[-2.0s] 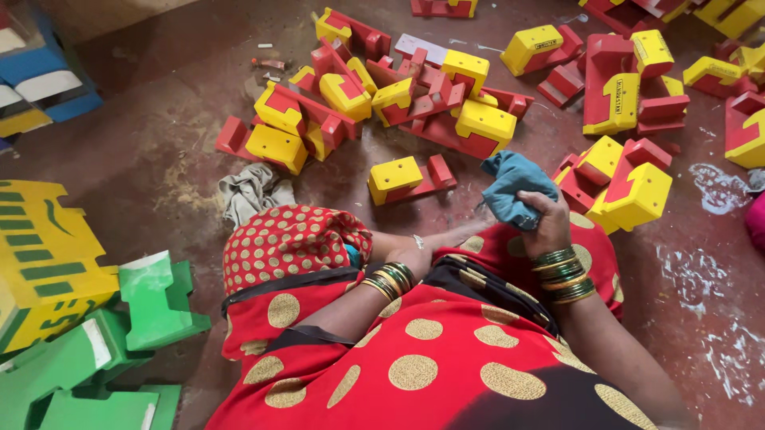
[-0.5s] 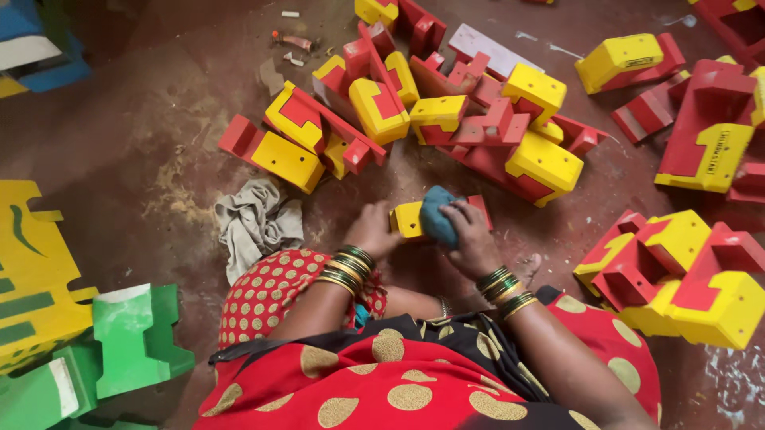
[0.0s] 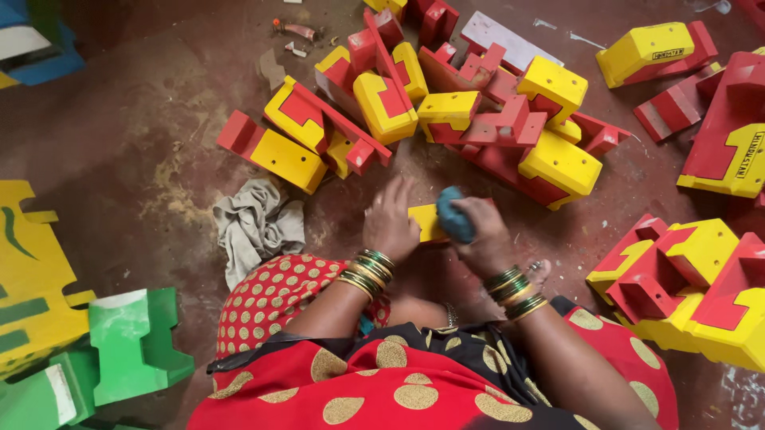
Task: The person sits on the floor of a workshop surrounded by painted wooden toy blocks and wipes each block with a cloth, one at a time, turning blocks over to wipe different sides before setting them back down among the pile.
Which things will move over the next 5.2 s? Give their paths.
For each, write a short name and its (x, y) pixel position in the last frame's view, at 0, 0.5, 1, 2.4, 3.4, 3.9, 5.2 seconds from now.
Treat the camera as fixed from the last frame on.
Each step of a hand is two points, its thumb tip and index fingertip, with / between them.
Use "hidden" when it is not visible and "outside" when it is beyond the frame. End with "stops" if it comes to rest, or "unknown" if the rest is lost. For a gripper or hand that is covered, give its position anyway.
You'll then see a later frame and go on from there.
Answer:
blue cloth: (453, 215) (433, 220) (465, 207) (492, 204) (459, 256) (520, 204) (441, 194)
red and yellow wooden toy truck: (382, 93) (393, 83) (431, 87) (440, 200) (439, 195) (444, 207) (443, 210)
left hand: (409, 222)/(408, 176) (390, 139)/(388, 67) (399, 148)/(443, 97) (461, 232)/(433, 179) (435, 225)/(465, 223) (464, 266)/(413, 210) (451, 256)/(424, 201)
right hand: (452, 239)/(455, 203) (437, 252)/(428, 209) (460, 212)/(473, 182) (494, 212)/(517, 165) (451, 278)/(451, 222) (511, 214)/(523, 181) (447, 198)/(435, 188)

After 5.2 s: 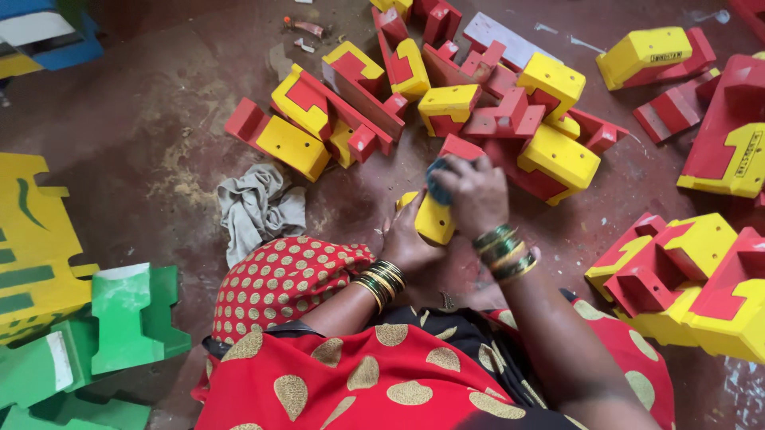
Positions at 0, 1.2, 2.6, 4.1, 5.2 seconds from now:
blue cloth: (440, 182) (461, 235) (449, 237) (515, 196) (487, 227)
red and yellow wooden toy truck: (442, 201) (448, 191) (441, 192) (442, 195) (422, 201)
left hand: (449, 246)/(424, 192) (451, 245)/(423, 178) (439, 242)/(420, 183) (418, 221)/(421, 172) (407, 224)/(417, 173)
right hand: (446, 186)/(435, 176) (462, 249)/(456, 217) (447, 249)/(448, 230) (512, 210)/(526, 172) (506, 256)/(486, 234)

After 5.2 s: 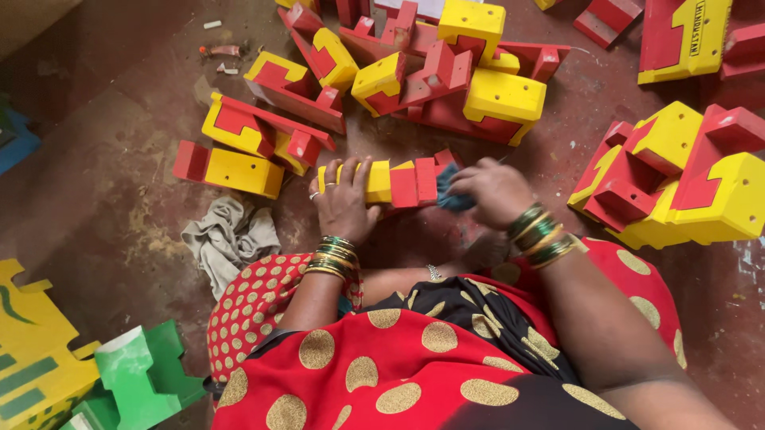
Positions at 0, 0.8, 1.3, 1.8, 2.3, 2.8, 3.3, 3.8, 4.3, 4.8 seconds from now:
blue cloth: (452, 188) (473, 156) (448, 169) (448, 191) (451, 187) (446, 161) (431, 190) (430, 206) (433, 209) (464, 205)
red and yellow wooden toy truck: (382, 183) (382, 183) (380, 181) (373, 175) (377, 173) (386, 167) (382, 164) (386, 164) (384, 169) (391, 169)
left hand: (376, 209)/(366, 158) (380, 210)/(365, 159) (382, 206)/(366, 161) (344, 163)/(313, 156) (352, 160)/(325, 164) (382, 167)/(339, 152) (388, 174)/(341, 154) (400, 172)/(347, 157) (398, 172)/(348, 161) (398, 172)/(353, 152)
right hand: (479, 210)/(453, 195) (486, 179)/(472, 155) (461, 188)/(444, 166) (456, 198)/(443, 183) (460, 196)/(446, 181) (462, 188)/(452, 155) (428, 212)/(421, 197) (440, 215)/(445, 186) (449, 227)/(421, 193) (480, 222)/(458, 215)

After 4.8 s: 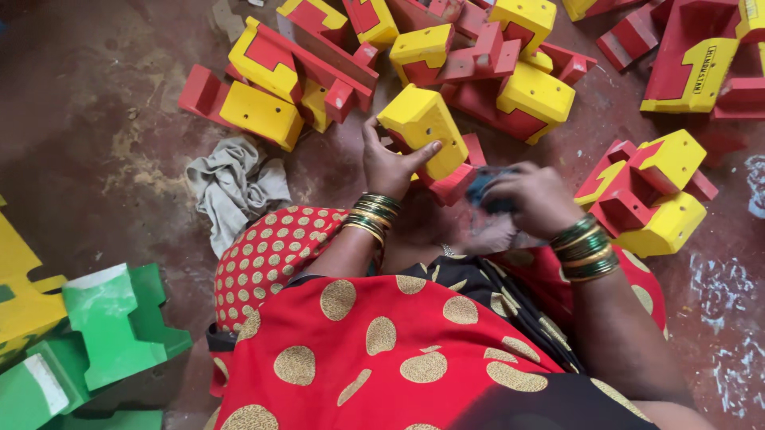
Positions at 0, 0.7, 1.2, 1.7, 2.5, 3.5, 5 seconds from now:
blue cloth: (490, 190) (459, 197) (516, 197) (466, 166) (470, 205) (522, 174) (468, 218)
red and yellow wooden toy truck: (428, 141) (428, 139) (426, 121) (416, 124) (424, 129) (404, 131) (393, 142)
left hand: (437, 145)/(389, 116) (443, 147)/(387, 121) (398, 144)/(377, 91) (422, 138)/(373, 111) (437, 133)/(377, 113) (398, 122)/(346, 116) (370, 130)/(335, 139)
right hand: (503, 209)/(483, 199) (439, 237)/(424, 221) (522, 194)/(511, 161) (464, 187)/(466, 146) (444, 235)/(442, 216) (497, 203)/(493, 181) (474, 222)/(455, 205)

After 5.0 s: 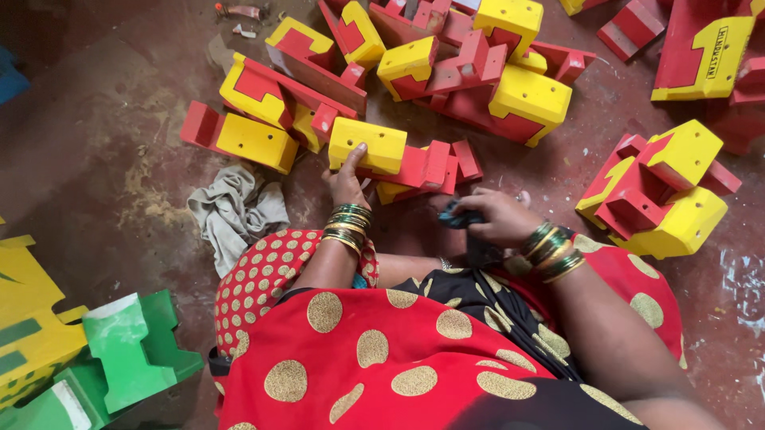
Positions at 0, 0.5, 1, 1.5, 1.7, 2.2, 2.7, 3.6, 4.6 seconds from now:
blue cloth: (469, 227) (486, 174) (472, 153) (442, 208) (459, 201) (485, 170) (478, 185) (433, 209) (437, 183)
red and yellow wooden toy truck: (388, 155) (372, 167) (414, 205) (402, 189) (410, 198) (423, 214) (415, 206) (406, 194) (401, 182)
left hand: (363, 146)/(332, 157) (321, 147)/(347, 130) (389, 161)/(414, 156) (371, 149)/(400, 145) (383, 153)/(412, 150) (409, 169)/(429, 165) (394, 159)/(421, 156) (385, 157)/(393, 150) (371, 151)/(384, 144)
right hand: (475, 231)/(455, 214) (497, 168)/(498, 145) (474, 171)/(470, 146) (463, 235)/(440, 219) (476, 205)/(457, 183) (498, 165)/(494, 136) (491, 184)/(480, 158) (449, 223)/(428, 210) (451, 201)/(428, 176)

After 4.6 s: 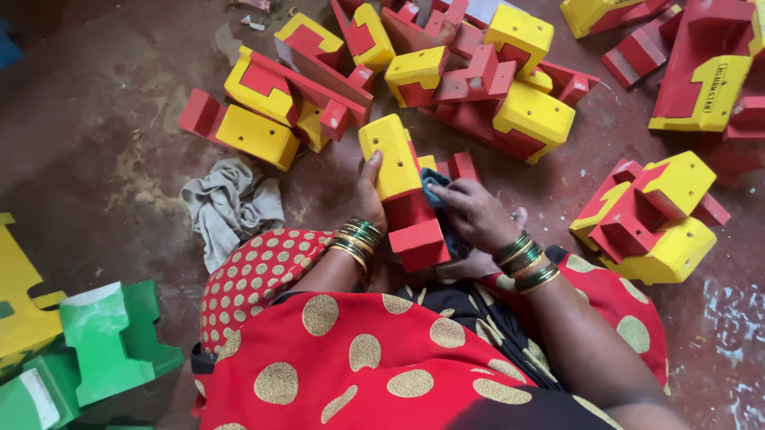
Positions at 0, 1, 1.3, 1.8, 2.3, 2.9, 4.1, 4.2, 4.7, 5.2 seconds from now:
blue cloth: (438, 193) (460, 243) (476, 208) (497, 209) (495, 255) (477, 219) (462, 218) (444, 233) (477, 215) (466, 213)
red and yellow wooden toy truck: (400, 189) (373, 175) (399, 185) (436, 238) (433, 249) (441, 173) (391, 186) (387, 185) (381, 181) (411, 197)
left hand: (374, 156)/(387, 149) (340, 150)/(352, 140) (369, 154)/(385, 146) (433, 194)/(453, 197) (435, 188)/(455, 203) (424, 175)/(431, 168) (354, 163)/(387, 152) (350, 166)/(382, 152) (365, 160)/(392, 157) (391, 168)/(403, 166)
right hand: (450, 212)/(430, 185) (471, 249)/(440, 229) (488, 195)/(487, 169) (502, 170)/(472, 170) (485, 212)/(455, 189) (492, 180)/(497, 156) (474, 205)/(474, 184) (451, 231)/(454, 208) (498, 188)/(498, 169) (471, 192)/(472, 179)

